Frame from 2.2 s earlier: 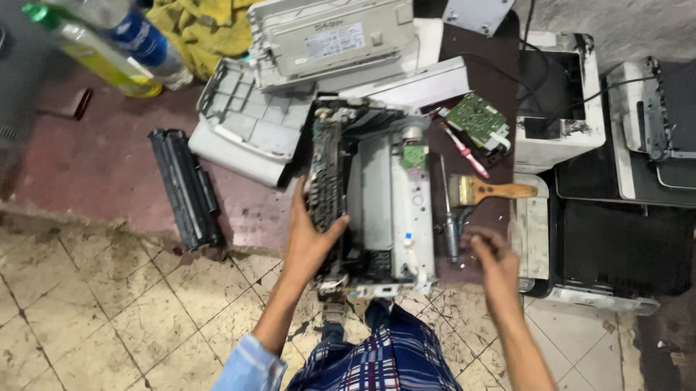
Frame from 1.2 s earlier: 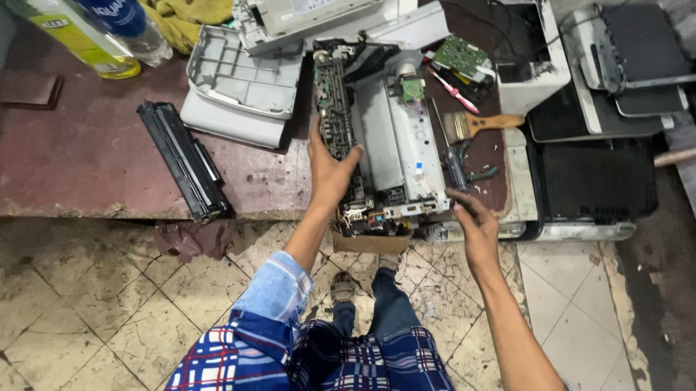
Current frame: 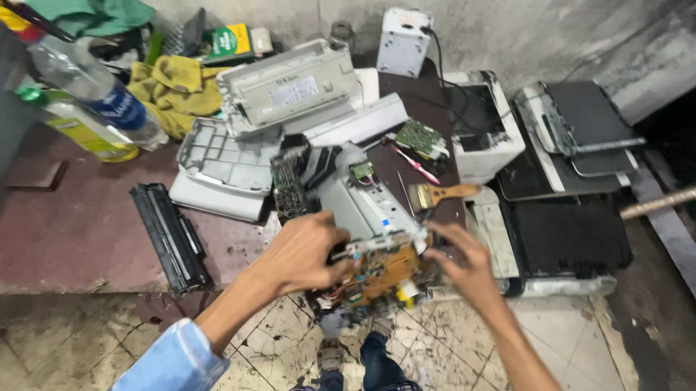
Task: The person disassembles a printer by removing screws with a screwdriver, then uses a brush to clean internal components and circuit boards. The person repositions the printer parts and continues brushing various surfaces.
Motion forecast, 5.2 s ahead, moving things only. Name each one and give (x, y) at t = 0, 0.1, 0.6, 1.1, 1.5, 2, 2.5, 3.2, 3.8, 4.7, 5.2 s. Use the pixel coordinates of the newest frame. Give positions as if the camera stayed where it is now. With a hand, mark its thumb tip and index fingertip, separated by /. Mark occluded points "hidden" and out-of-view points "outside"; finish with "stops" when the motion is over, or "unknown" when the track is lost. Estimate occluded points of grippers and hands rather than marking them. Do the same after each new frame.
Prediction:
disassembled printer chassis: (350, 228) (354, 240) (364, 243) (363, 231) (343, 238) (340, 237) (341, 232) (347, 228) (348, 227) (349, 229) (352, 224)
wooden-handled paintbrush: (438, 194) (438, 194) (459, 218) (481, 193) (466, 206) (372, 213) (491, 245) (434, 335) (397, 351) (450, 279) (521, 213)
left hand: (347, 268)/(339, 246) (351, 250)/(340, 233) (334, 219)/(326, 201) (338, 208)/(326, 204) (331, 210)/(332, 206) (336, 195)/(336, 190) (329, 194)/(335, 188) (331, 189)/(334, 182) (334, 186)/(338, 181) (330, 186)/(334, 182) (329, 184)/(329, 184)
right hand: (424, 255)/(425, 226) (431, 232)/(430, 205) (456, 203)/(464, 202) (461, 199)/(474, 191) (458, 222)/(476, 190) (360, 227)/(355, 199) (492, 254)/(579, 266) (390, 322)/(414, 303) (356, 330)/(365, 325) (406, 284)/(424, 271) (489, 217)/(500, 207)

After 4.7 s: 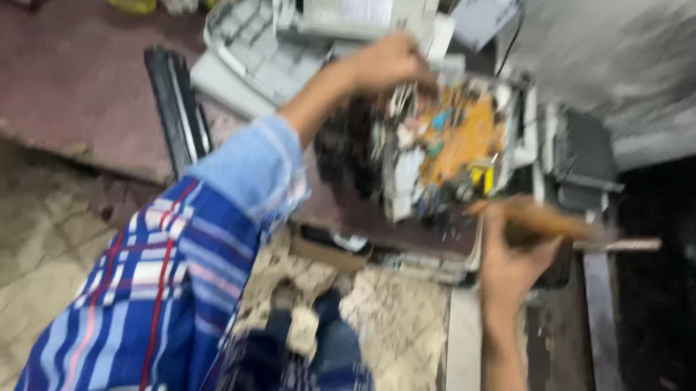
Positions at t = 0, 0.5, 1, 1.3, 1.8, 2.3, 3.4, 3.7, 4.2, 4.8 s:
disassembled printer chassis: (419, 147) (423, 143) (432, 155) (427, 154) (430, 160) (419, 152) (419, 131) (413, 138) (420, 140) (426, 141)
wooden-handled paintbrush: (533, 220) (611, 192) (625, 183) (559, 184) (582, 161) (572, 165) (515, 174) (553, 159) (546, 151) (589, 158)
left hand: (430, 88)/(426, 91) (427, 87)/(416, 93) (424, 103)/(419, 102) (420, 107)/(415, 112) (427, 105)/(420, 111) (409, 96)/(405, 102) (435, 80)/(433, 84) (428, 84)/(419, 91) (427, 84)/(426, 86) (429, 85)/(422, 92)
right hand: (485, 210)/(505, 205) (573, 186)/(590, 181) (575, 167)/(594, 165) (532, 183)/(546, 174) (548, 165)/(560, 148) (532, 178)/(545, 163) (479, 163)/(501, 139) (498, 150)/(518, 124) (488, 156)/(500, 129) (527, 157)/(550, 134)

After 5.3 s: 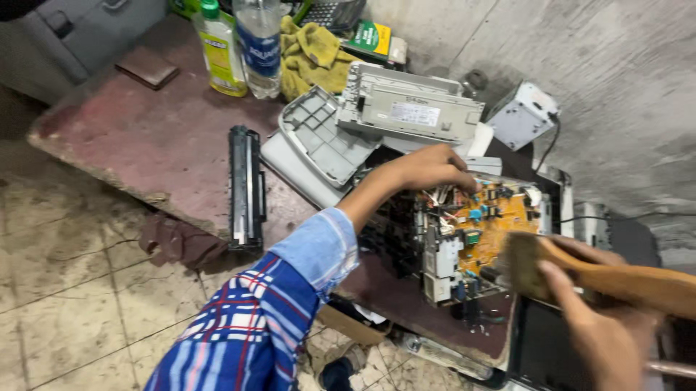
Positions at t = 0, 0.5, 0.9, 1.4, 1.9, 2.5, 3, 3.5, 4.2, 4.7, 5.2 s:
disassembled printer chassis: (457, 230) (457, 228) (452, 224) (445, 218) (449, 218) (444, 222) (443, 234) (446, 244) (440, 246) (426, 261) (386, 268)
wooden-handled paintbrush: (593, 277) (577, 353) (470, 373) (566, 339) (554, 342) (589, 324) (584, 290) (563, 274) (572, 286) (568, 300) (525, 305)
left hand: (468, 185)/(463, 186) (469, 181)/(466, 184) (467, 184)/(462, 188) (451, 175)/(452, 172) (452, 175)/(452, 170) (455, 178)/(453, 173) (457, 186)/(453, 186) (413, 162)/(420, 175) (404, 168)/(405, 182) (405, 208)/(410, 217) (409, 292)/(400, 290)
right hand: (550, 273)/(568, 250) (524, 333)/(541, 321) (435, 374)/(434, 365) (531, 316)/(560, 311) (518, 313)/(534, 302) (543, 292)/(562, 276) (538, 269)/(551, 250) (518, 265)/(532, 247) (525, 267)/(539, 254) (521, 281)/(524, 269) (488, 302)/(487, 295)

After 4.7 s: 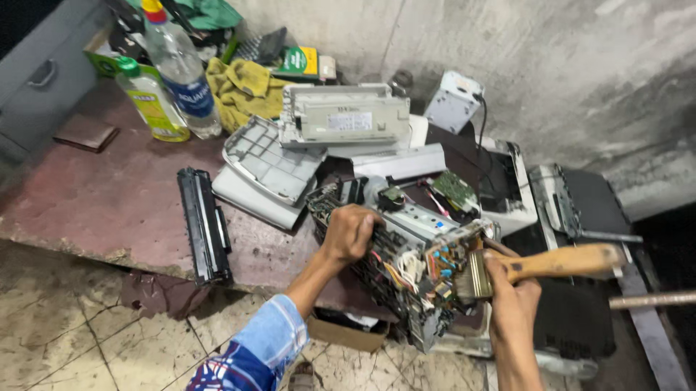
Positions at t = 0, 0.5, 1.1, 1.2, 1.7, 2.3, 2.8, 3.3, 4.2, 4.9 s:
disassembled printer chassis: (402, 261) (371, 274) (361, 266) (364, 268) (369, 255) (358, 273) (356, 292) (365, 283) (378, 276) (357, 284)
wooden-handled paintbrush: (533, 266) (504, 276) (482, 261) (484, 263) (480, 291) (439, 282) (449, 276) (456, 296) (422, 273) (401, 254)
left hand: (371, 218)/(379, 224) (393, 293)/(386, 293) (412, 290)/(393, 288) (418, 296)/(397, 288) (397, 332)/(403, 289) (373, 350)/(387, 305) (370, 373)/(388, 334) (369, 359)/(387, 323) (316, 326)/(374, 279) (332, 285)/(302, 267)
right hand: (490, 259)/(491, 246) (472, 280)/(470, 274) (456, 267)/(451, 264) (457, 267)/(454, 267) (471, 307)/(468, 286) (438, 304)/(436, 291) (439, 296)/(434, 277) (451, 315)/(442, 294) (426, 274)/(434, 258) (390, 299)/(389, 275)

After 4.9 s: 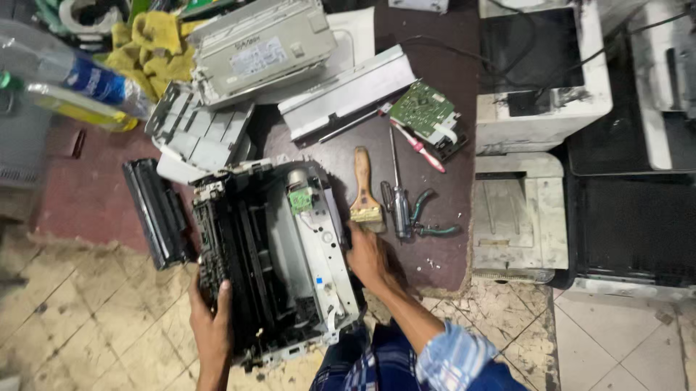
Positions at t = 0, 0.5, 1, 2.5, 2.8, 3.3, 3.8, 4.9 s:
white paper sheets: (335, 215) (341, 233) (447, 187) (366, 228) hidden hidden hidden hidden
left hand: (225, 284)/(201, 267) (222, 282)/(198, 267) (220, 279)/(194, 264) (227, 270)/(204, 255) stops
right hand: (355, 245)/(351, 219) (349, 248)/(356, 228) (484, 197)/(492, 182) (376, 233)/(384, 206) (344, 244)/(347, 225) (334, 243)/(340, 235) (341, 257)/(331, 239) (347, 257)/(341, 230)

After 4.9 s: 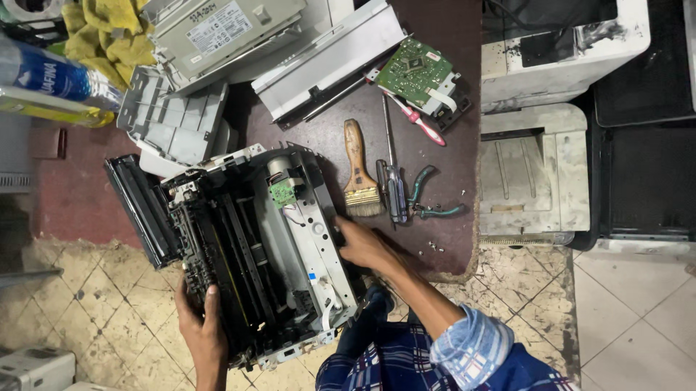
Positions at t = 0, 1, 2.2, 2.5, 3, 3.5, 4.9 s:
disassembled printer chassis: (264, 255) (270, 248) (267, 252) (266, 250) (262, 242) (254, 247) (212, 239)
wooden-handled paintbrush: (359, 172) (359, 172) (359, 172) (359, 172) (359, 172) (359, 172) (445, 234)
white paper sheets: hidden (363, 187) outside outside outside stops
left hand: (212, 288)/(189, 274) (218, 279)/(191, 266) (242, 278)/(193, 261) (243, 278)/(192, 260) (243, 277)/(193, 246) (222, 268)/(193, 212) (151, 219)/(152, 194)
right hand: (341, 249)/(334, 220) (403, 189)/(410, 150) outside outside outside (396, 217)/(407, 188) (434, 239)/(432, 224)

